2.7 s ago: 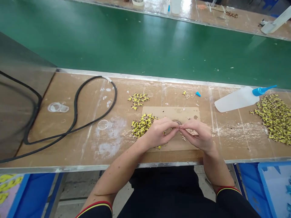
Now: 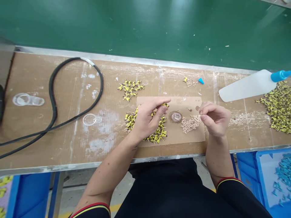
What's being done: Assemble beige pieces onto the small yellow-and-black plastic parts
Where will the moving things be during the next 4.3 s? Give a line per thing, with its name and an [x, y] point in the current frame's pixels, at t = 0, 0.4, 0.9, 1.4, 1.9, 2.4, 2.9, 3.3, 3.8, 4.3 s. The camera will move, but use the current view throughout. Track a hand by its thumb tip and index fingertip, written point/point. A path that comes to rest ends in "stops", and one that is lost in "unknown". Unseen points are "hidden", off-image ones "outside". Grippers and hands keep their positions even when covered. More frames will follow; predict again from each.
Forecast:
small yellow-and-black plastic part: [166, 105] [176, 116] [175, 115] [180, 124] [181, 123] [179, 123] [179, 123] [178, 119] [176, 118] [152, 98]
tiny beige piece: [200, 116] [193, 118] [192, 120] [183, 125] [183, 126] hidden hidden hidden hidden hidden
left hand: [165, 107]/[171, 101] [176, 116]/[178, 115] [176, 118]/[173, 110] [180, 124]/[176, 123] [181, 124]/[175, 122] [180, 123]/[172, 122] [180, 122]/[172, 122] [182, 123]/[172, 123] [180, 122]/[171, 123] [151, 101]/[149, 101]
right hand: [199, 115]/[201, 119] [192, 120]/[194, 123] [191, 121]/[193, 124] [184, 125]/[185, 128] [183, 125]/[185, 128] [182, 124]/[182, 127] [182, 125]/[181, 126] [181, 121]/[180, 123] [179, 120]/[177, 123] [187, 119]/[190, 114]

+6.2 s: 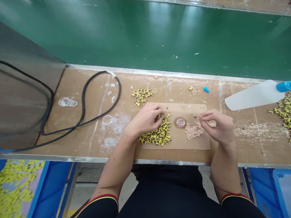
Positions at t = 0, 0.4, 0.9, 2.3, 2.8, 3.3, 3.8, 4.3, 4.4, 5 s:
small yellow-and-black plastic part: hidden hidden hidden [163, 108] [178, 121] [177, 120] [166, 109] [164, 108] [163, 108] [177, 120]
tiny beige piece: [200, 119] [194, 115] [193, 117] [197, 120] [184, 128] [183, 126] [187, 122] [186, 123] [186, 123] [191, 127]
left hand: [162, 117]/[164, 118] [161, 118]/[170, 117] [163, 119]/[171, 120] [161, 112]/[167, 114] [182, 128]/[184, 128] [181, 126]/[182, 127] [168, 112]/[166, 113] [166, 109]/[164, 106] [165, 109]/[166, 107] [178, 120]/[178, 118]
right hand: [201, 119]/[201, 124] [199, 117]/[192, 118] [194, 118]/[192, 119] [198, 120]/[197, 121] [184, 130]/[189, 128] [185, 127]/[183, 130] [190, 123]/[188, 126] [189, 123]/[187, 125] [189, 123]/[187, 125] [191, 124]/[191, 127]

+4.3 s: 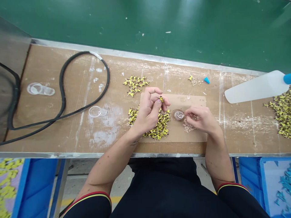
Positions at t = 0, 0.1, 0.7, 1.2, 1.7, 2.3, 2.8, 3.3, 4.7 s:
small yellow-and-black plastic part: [161, 99] [161, 99] [176, 113] [182, 122] [182, 123] [181, 124] [182, 122] [182, 121] [180, 119]
tiny beige piece: [184, 116] [184, 116] [190, 120] [186, 122] hidden hidden hidden hidden hidden
left hand: [164, 100]/[162, 97] [163, 100]/[164, 97] [177, 113]/[178, 111] [185, 120]/[183, 115] [186, 121]/[182, 117] [182, 122]/[182, 117] [180, 121]/[181, 116] [179, 121]/[181, 118] [175, 120]/[177, 111]
right hand: [188, 116]/[185, 118] [188, 116]/[185, 118] [191, 117]/[191, 120] [187, 121]/[187, 125] [186, 121]/[184, 125] [185, 121]/[184, 126] [185, 121]/[185, 124] [184, 121]/[185, 124] [183, 121]/[185, 116]

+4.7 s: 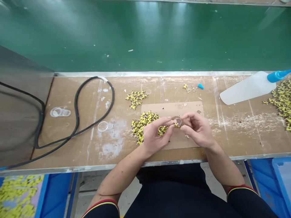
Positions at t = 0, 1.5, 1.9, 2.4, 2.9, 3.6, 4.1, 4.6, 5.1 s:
small yellow-and-black plastic part: [176, 125] [128, 95] hidden hidden hidden hidden hidden hidden hidden
tiny beige piece: hidden hidden hidden hidden hidden [187, 121] [180, 125] [179, 127] [178, 129]
left hand: [173, 127]/[171, 119] [128, 96]/[128, 94] [154, 113]/[157, 109] [157, 115]/[158, 117] [157, 112]/[160, 113] [159, 115]/[163, 114] [178, 126]/[180, 126] [177, 126]/[178, 128] [177, 128]/[179, 130]
right hand: [180, 127]/[181, 122] [193, 122]/[192, 118] [193, 123]/[193, 128] [193, 124]/[194, 129] [192, 125]/[192, 130] [189, 122]/[186, 124] [181, 127]/[183, 126] [180, 128]/[178, 129] [179, 129]/[179, 130]

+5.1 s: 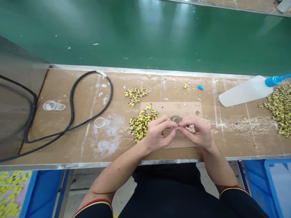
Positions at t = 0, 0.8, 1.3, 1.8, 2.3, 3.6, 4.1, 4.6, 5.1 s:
small yellow-and-black plastic part: hidden hidden hidden hidden hidden [163, 113] [178, 124] [179, 125] [179, 126]
tiny beige piece: [177, 128] [179, 131] [177, 129] [182, 122] [181, 122] [186, 120] [183, 124] [181, 126] [180, 127]
left hand: [176, 127]/[178, 129] [179, 130]/[178, 133] [176, 129]/[175, 132] [159, 119]/[154, 113] [166, 113]/[163, 112] [167, 111]/[167, 109] [176, 124]/[179, 124] [178, 126]/[176, 123] [176, 128]/[178, 128]
right hand: [178, 128]/[178, 128] [180, 131]/[178, 133] [177, 130]/[177, 130] [185, 122]/[184, 124] [183, 122]/[182, 124] [187, 120]/[186, 122] [184, 126]/[184, 127] [182, 128]/[181, 130] [180, 128]/[182, 130]

